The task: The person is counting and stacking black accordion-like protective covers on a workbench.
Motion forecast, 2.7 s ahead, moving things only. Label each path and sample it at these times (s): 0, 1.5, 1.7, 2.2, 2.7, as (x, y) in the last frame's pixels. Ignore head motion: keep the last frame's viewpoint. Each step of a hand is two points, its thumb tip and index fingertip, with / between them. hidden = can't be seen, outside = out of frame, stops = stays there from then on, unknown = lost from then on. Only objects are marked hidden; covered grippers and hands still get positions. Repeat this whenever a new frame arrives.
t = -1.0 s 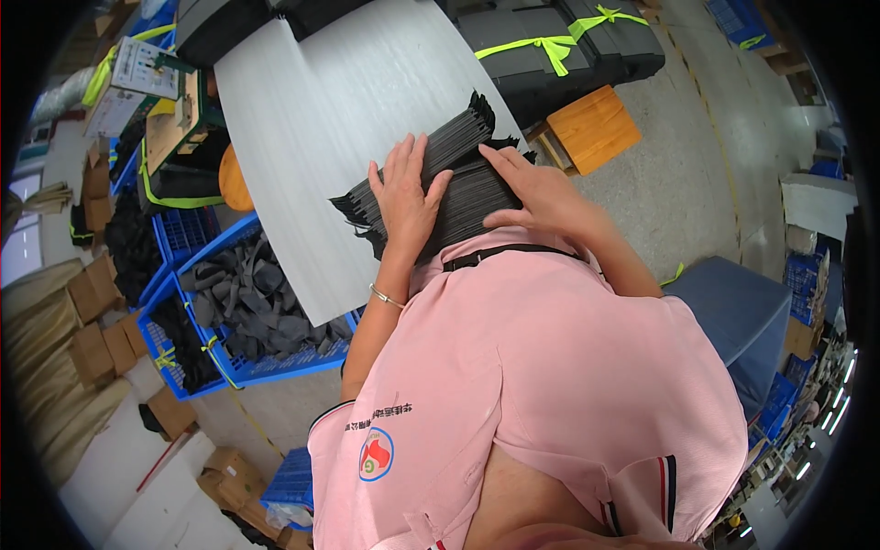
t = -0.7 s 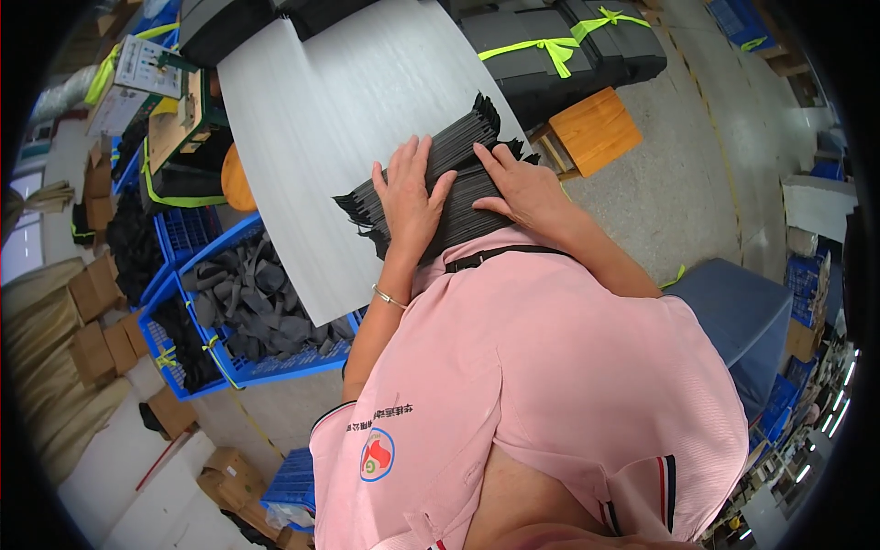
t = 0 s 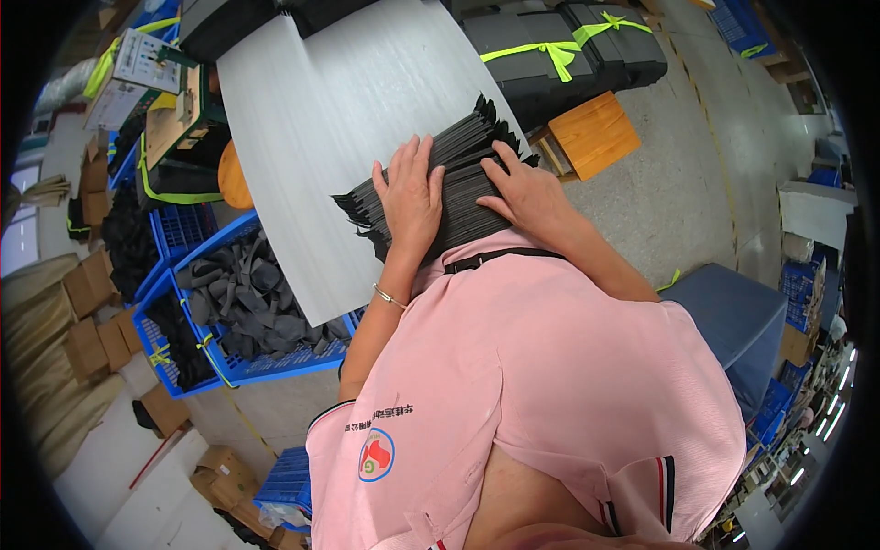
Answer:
right hand: (483, 201)/(490, 163) (471, 188)/(477, 136) stops

